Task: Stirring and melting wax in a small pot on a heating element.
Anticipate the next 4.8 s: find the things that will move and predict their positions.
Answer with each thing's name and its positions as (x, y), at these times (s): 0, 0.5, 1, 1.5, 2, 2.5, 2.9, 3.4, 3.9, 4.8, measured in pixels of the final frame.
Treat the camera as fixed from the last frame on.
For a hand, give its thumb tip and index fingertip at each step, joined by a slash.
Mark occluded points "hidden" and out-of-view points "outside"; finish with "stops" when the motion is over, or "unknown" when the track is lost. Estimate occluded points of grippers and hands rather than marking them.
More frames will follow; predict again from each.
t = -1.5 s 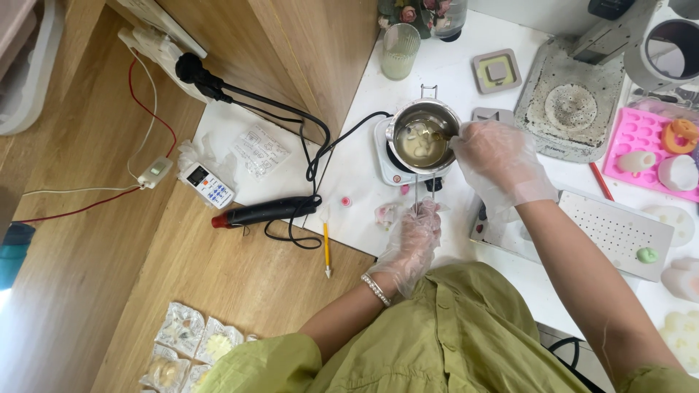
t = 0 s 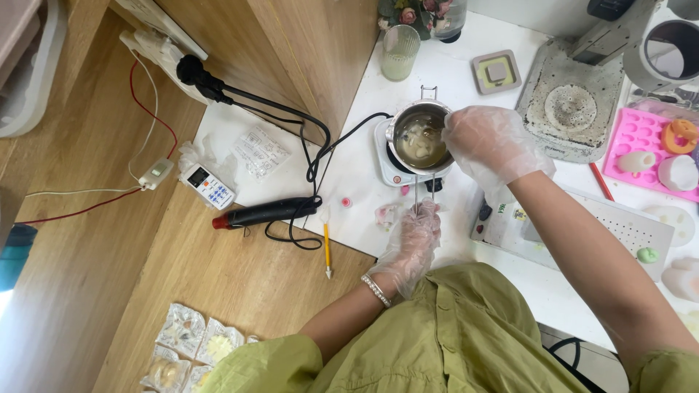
small gold metal spoon: (439, 132) (446, 131) (445, 132) (444, 135) (443, 132) (444, 131) (444, 132) (443, 131) (443, 128) (425, 151)
right hand: (452, 128)/(460, 136) (459, 129)/(470, 139) (455, 133)/(472, 140) (456, 133)/(468, 136) (459, 133)/(463, 133) (463, 134)/(466, 137) (461, 134)/(459, 135) (456, 133)/(459, 137) (456, 129)/(460, 136) (429, 154)/(446, 161)

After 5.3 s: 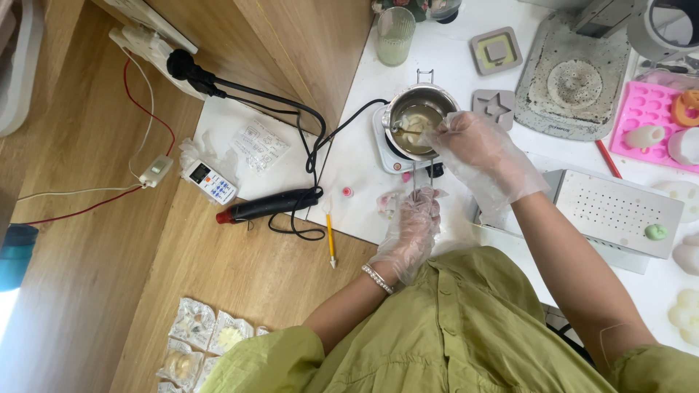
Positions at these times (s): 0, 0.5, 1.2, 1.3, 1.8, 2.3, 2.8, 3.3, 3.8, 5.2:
small gold metal spoon: (417, 132) (418, 134) (427, 149) (428, 149) (437, 138) (435, 133) (429, 146) (427, 151) (435, 152) (434, 132)
right hand: (428, 137)/(438, 146) (426, 141)/(442, 149) (438, 151)/(449, 160) (441, 152)/(452, 161) (446, 143)/(463, 155) (443, 137)/(468, 151) (438, 147)/(461, 156) (441, 155)/(455, 161) (449, 157)/(446, 162) (439, 138)/(460, 155)

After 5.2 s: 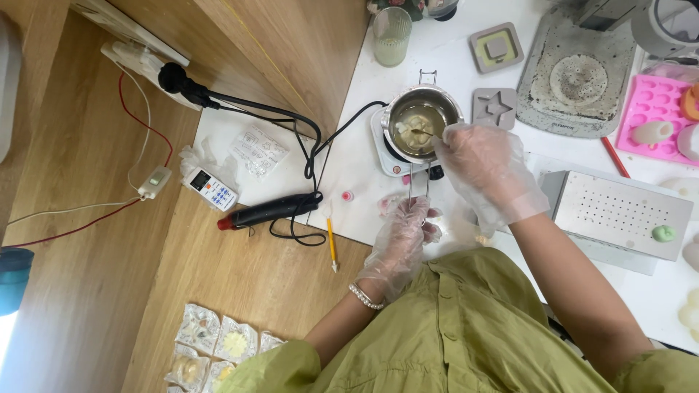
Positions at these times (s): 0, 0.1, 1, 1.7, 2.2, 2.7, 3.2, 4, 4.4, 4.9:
small gold metal spoon: (429, 134) (428, 143) (431, 131) (417, 144) (420, 142) (421, 148) (420, 148) (420, 141) (416, 142) (413, 142)
left hand: (424, 200)/(428, 204) (425, 201)/(429, 204) (422, 201)/(426, 205) (430, 204)/(429, 208) (428, 206)/(396, 189) (397, 190)/(375, 179) (386, 177)/(371, 157) (379, 184)/(361, 169) (389, 162)/(378, 139) (384, 160)/(371, 142)
right hand: (434, 140)/(456, 157) (432, 144)/(455, 159) (439, 137)/(460, 146) (427, 147)/(435, 160) (434, 147)/(439, 159) (438, 153)/(443, 166) (432, 149)/(437, 164) (448, 140)/(442, 147) (434, 142)/(441, 159) (435, 145)/(451, 168)

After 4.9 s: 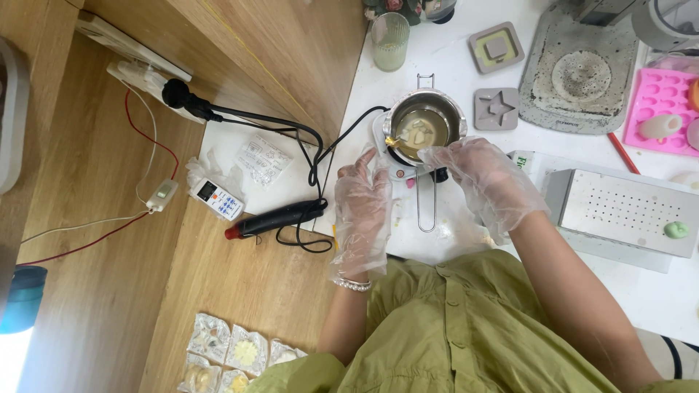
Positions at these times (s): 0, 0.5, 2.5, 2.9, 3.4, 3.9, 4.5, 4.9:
small gold metal spoon: (412, 147) (437, 125) hidden (509, 179) (437, 174) (409, 189) (402, 190) (411, 194)
right hand: (434, 150)/(451, 173) (464, 135)/(459, 147) (565, 66)/(565, 78) (534, 210)/(530, 207) (442, 172)/(463, 186) (418, 189)/(442, 202) (414, 192)/(438, 208) (419, 186)/(444, 205)

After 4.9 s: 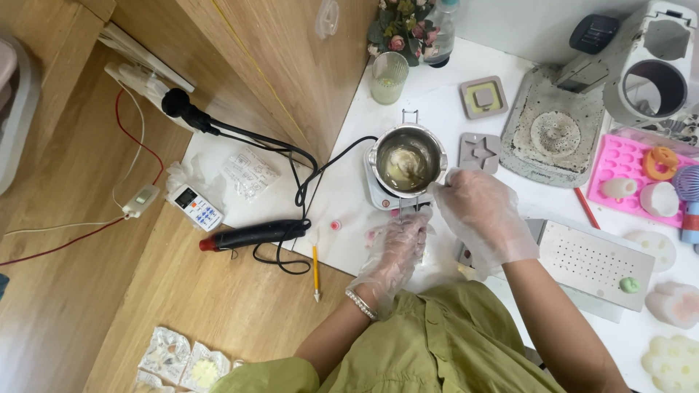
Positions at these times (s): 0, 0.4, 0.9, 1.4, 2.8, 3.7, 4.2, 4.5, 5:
small gold metal spoon: (424, 189) (432, 187) (429, 169) (426, 185) (417, 165) (415, 176) (430, 187) (430, 191) (430, 170)
right hand: (432, 181)/(453, 201) (436, 183)/(455, 203) (429, 173)/(449, 186) (432, 180)/(452, 194) (430, 176)/(442, 185) (433, 180)/(447, 189) (438, 184)/(451, 199) (439, 186)/(450, 192) (443, 180)/(449, 191)

